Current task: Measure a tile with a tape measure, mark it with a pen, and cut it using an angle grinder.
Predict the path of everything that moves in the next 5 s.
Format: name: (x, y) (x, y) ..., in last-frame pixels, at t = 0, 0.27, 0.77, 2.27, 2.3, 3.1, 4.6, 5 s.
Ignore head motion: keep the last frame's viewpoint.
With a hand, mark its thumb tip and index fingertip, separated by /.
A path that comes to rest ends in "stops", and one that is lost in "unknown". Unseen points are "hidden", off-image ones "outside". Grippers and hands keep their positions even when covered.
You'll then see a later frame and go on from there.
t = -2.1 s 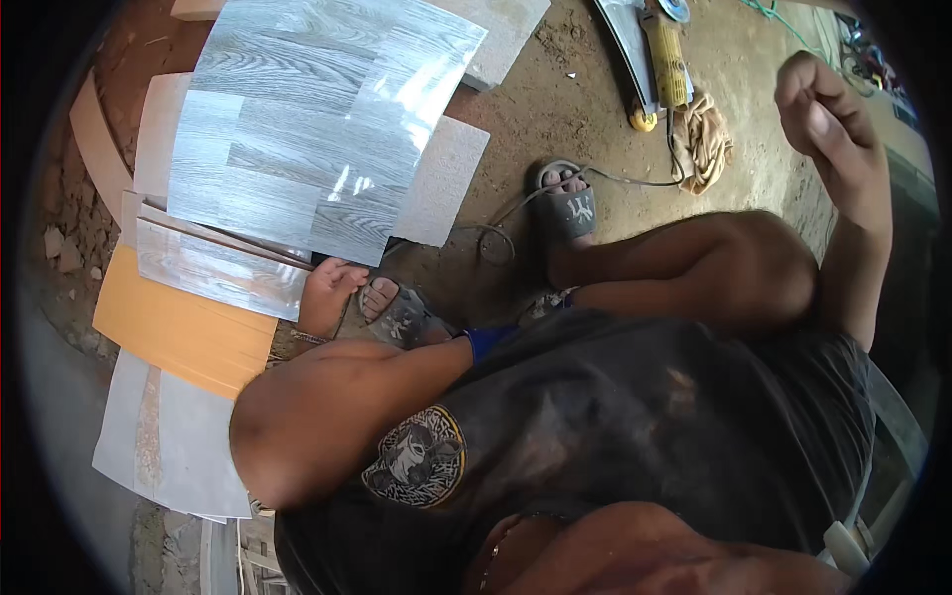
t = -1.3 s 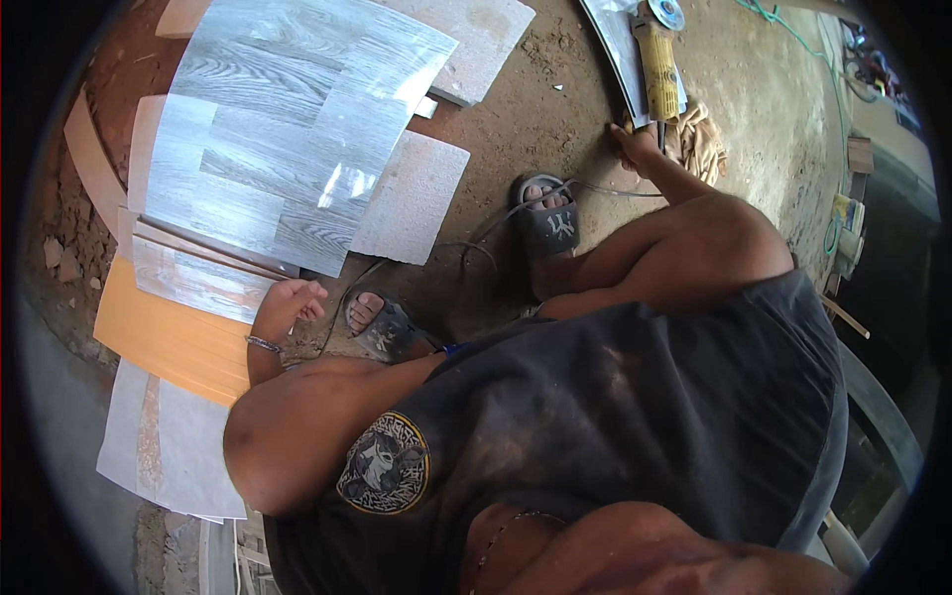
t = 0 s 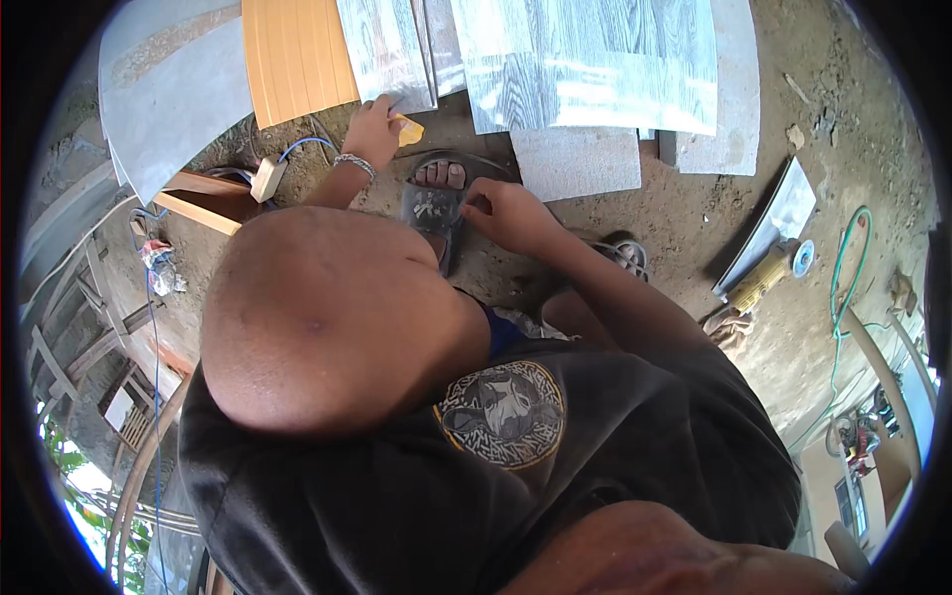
yellow tape measure: (408, 131) (401, 148) (465, 175) (739, 130) stops
black marker pen with white end: hidden hidden hidden hidden hidden (539, 178) (640, 114) (639, 115)
white pen cap: hidden hidden hidden hidden hidden (479, 202) (443, 71) (440, 74)
left hand: (403, 121)/(390, 109) (384, 110)/(368, 117) (428, 114)/(433, 120) (478, 101)/(468, 104) (477, 102)/(467, 105) (500, 192)/(502, 190) (472, 100)/(444, 91) (470, 101)/(443, 93)
right hand: (466, 207)/(477, 198) (456, 200)/(467, 186) (442, 193)/(452, 143) unknown

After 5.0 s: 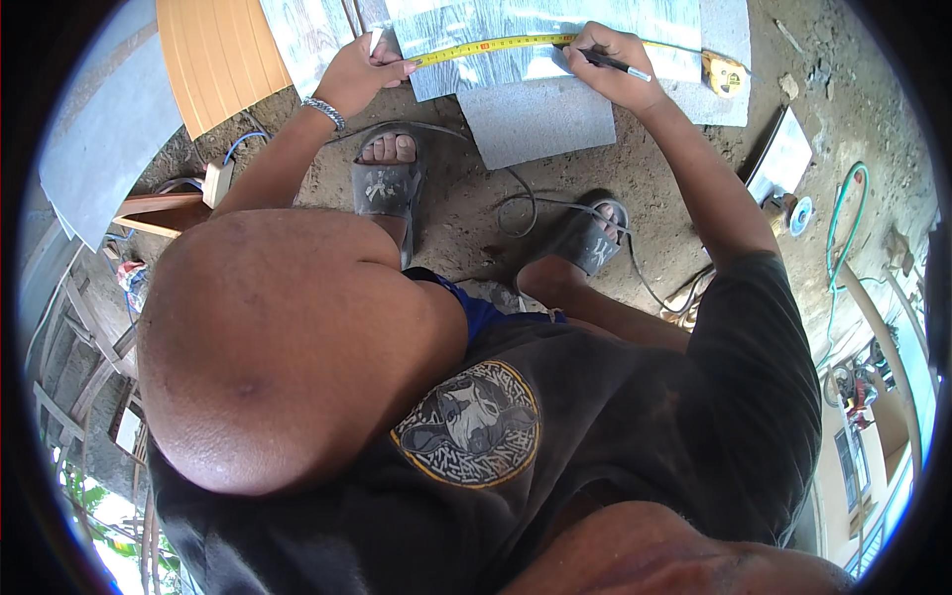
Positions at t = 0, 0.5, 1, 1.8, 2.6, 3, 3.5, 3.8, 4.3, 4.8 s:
black marker pen with white end: (608, 61) (616, 85) (592, 124) (555, 182) (520, 169) (605, 65) stops
white pen cap: (373, 42) (374, 42) (369, 63) (362, 96) (381, 37) (360, 47) (374, 47) stops
left hand: (411, 65)/(380, 62) (411, 65)/(377, 66) (419, 206)/(394, 192) (401, 108)/(372, 111) (423, 64)/(387, 60) (402, 66)/(370, 65) (410, 72)/(377, 66) (411, 73)/(384, 67) stops
right hand: (566, 52)/(582, 57) (577, 83)/(588, 84) (559, 261)/(546, 250) (553, 198)/(540, 181) (487, 167)/(476, 141) (566, 58)/(572, 54) (572, 65)/(585, 66) stops

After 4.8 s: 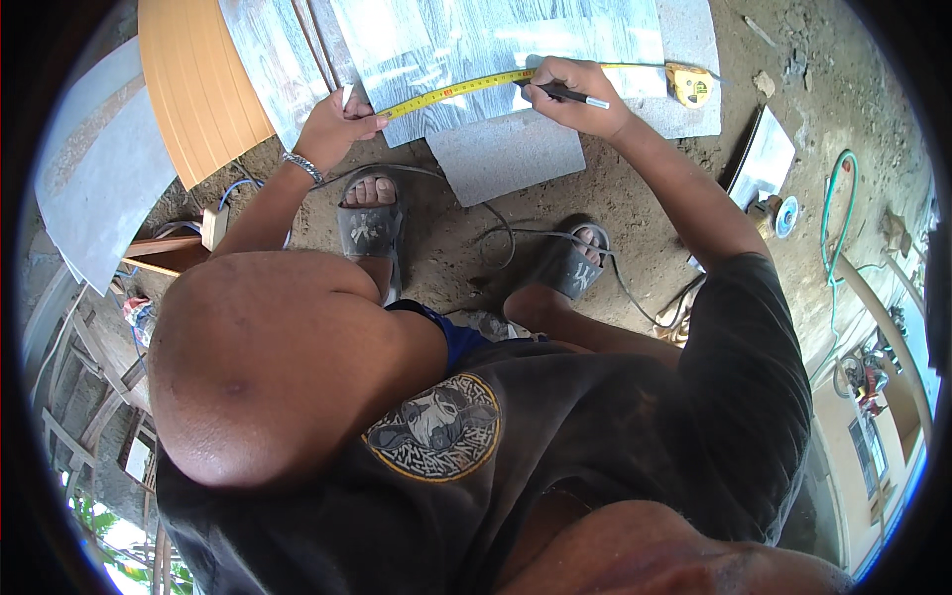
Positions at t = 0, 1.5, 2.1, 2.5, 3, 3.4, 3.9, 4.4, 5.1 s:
yellow tape measure: (689, 85) (685, 84) (669, 13) outside outside outside (409, 30) outside outside
black marker pen with white end: (565, 92) (714, 100) (692, 5) outside outside outside (394, 53) (566, 0) outside
white pen cap: (347, 95) (349, 100) (313, 67) outside outside outside (338, 5) outside outside
left hand: (379, 120)/(365, 110) (385, 121)/(356, 117) (358, 67)/(330, 77) outside outside outside (366, 41)/(365, 19) outside outside
right hand: (530, 93)/(548, 94) (688, 106)/(708, 85) (681, 28)/outside outside outside outside (392, 78)/(407, 21) (546, 30)/outside outside

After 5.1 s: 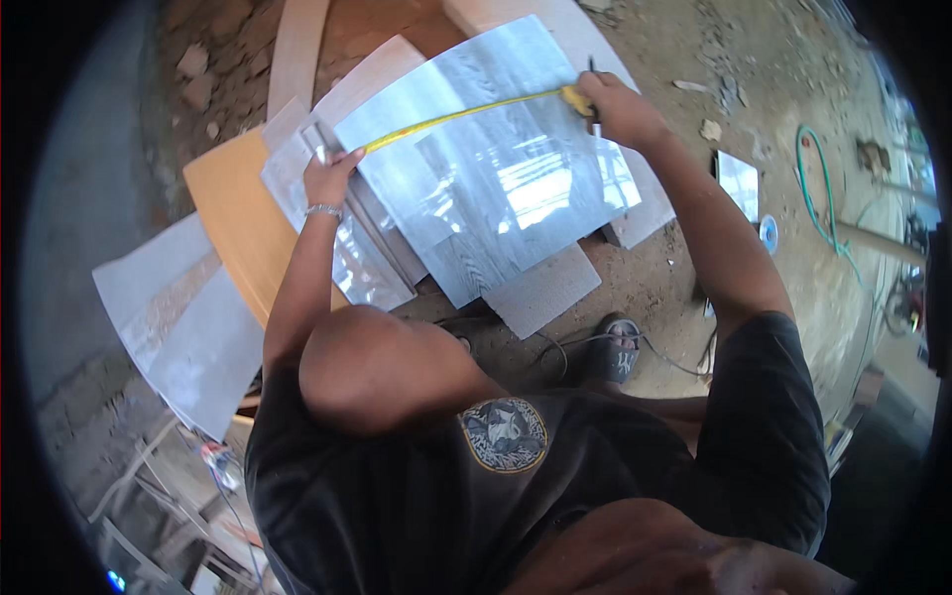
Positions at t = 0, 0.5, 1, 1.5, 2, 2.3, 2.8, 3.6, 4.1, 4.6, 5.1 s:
yellow tape measure: (577, 100) (578, 43) (584, 45) (578, 47) (579, 48) (581, 48) (583, 47) (630, 130) (637, 141) stops
black marker pen with white end: (595, 101) (597, 51) (488, 75) (485, 83) (484, 83) (482, 83) (499, 82) (643, 158) (648, 166) (624, 197) (537, 235)
white pen cap: (321, 153) (330, 154) (341, 146) (326, 137) (330, 134) (330, 134) (330, 131) (286, 212) (232, 247) (204, 213) (221, 142)
orange wood-grain panel: (245, 220) (245, 220) (245, 220) (245, 220) (245, 220) (245, 220) (245, 220) (245, 220) (245, 220) (265, 238) (307, 201)
left hand: (360, 152)/(342, 160) (366, 150)/(342, 164) (361, 153)/(352, 152) (357, 146)/(332, 154) (359, 146)/(335, 152) (359, 145)/(334, 150) (360, 145)/(335, 148) (323, 214)/(289, 214) (270, 239)/(234, 255) (224, 218)/(209, 221) (249, 153)/(233, 162)
right hand: (591, 115)/(582, 88) (595, 57)/(588, 37) (463, 86)/(461, 87) (455, 95)/(467, 93) (454, 93)/(467, 92) (455, 95)/(466, 91) (472, 89)/(478, 84) (620, 145)/(647, 124) (627, 152)/(654, 145) (601, 181)/(622, 175) (512, 234)/(532, 220)

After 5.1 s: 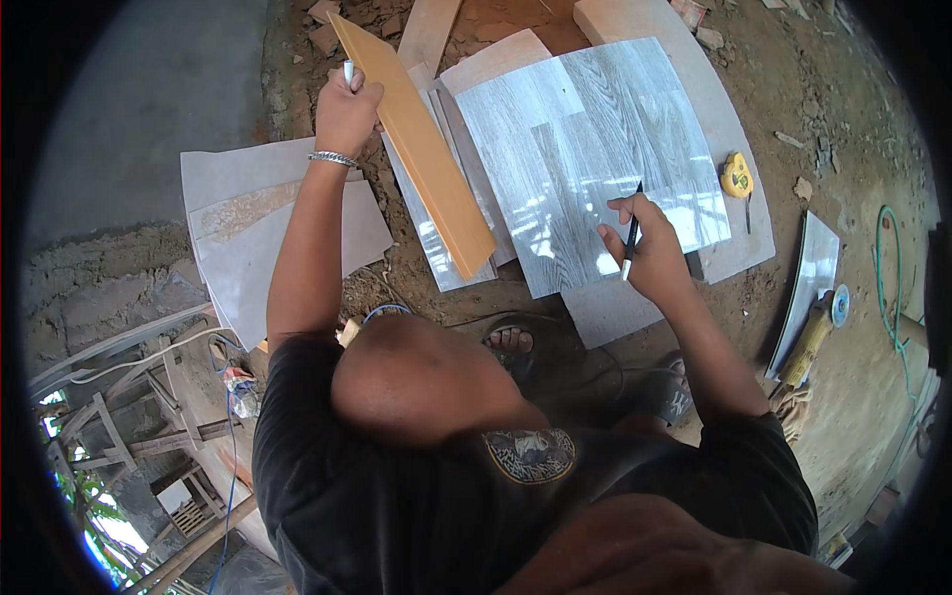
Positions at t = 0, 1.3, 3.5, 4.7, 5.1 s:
black marker pen with white end: (632, 235) (606, 243) (625, 303) (625, 290) (621, 284)
white pen cap: (350, 71) (279, 118) (475, 239) (416, 148) (412, 141)
orange wood-grain panel: (418, 149) (393, 150) (521, 191) (526, 186) (522, 181)
left hand: (374, 89)/(357, 92) (293, 134)/(320, 93) (469, 224)/(473, 227) (448, 150)/(427, 155) (444, 144)/(422, 151)
right hand: (609, 229)/(630, 219) (560, 248)/(593, 227) (614, 283)/(603, 296) (615, 276)/(602, 292) (611, 268)/(599, 283)

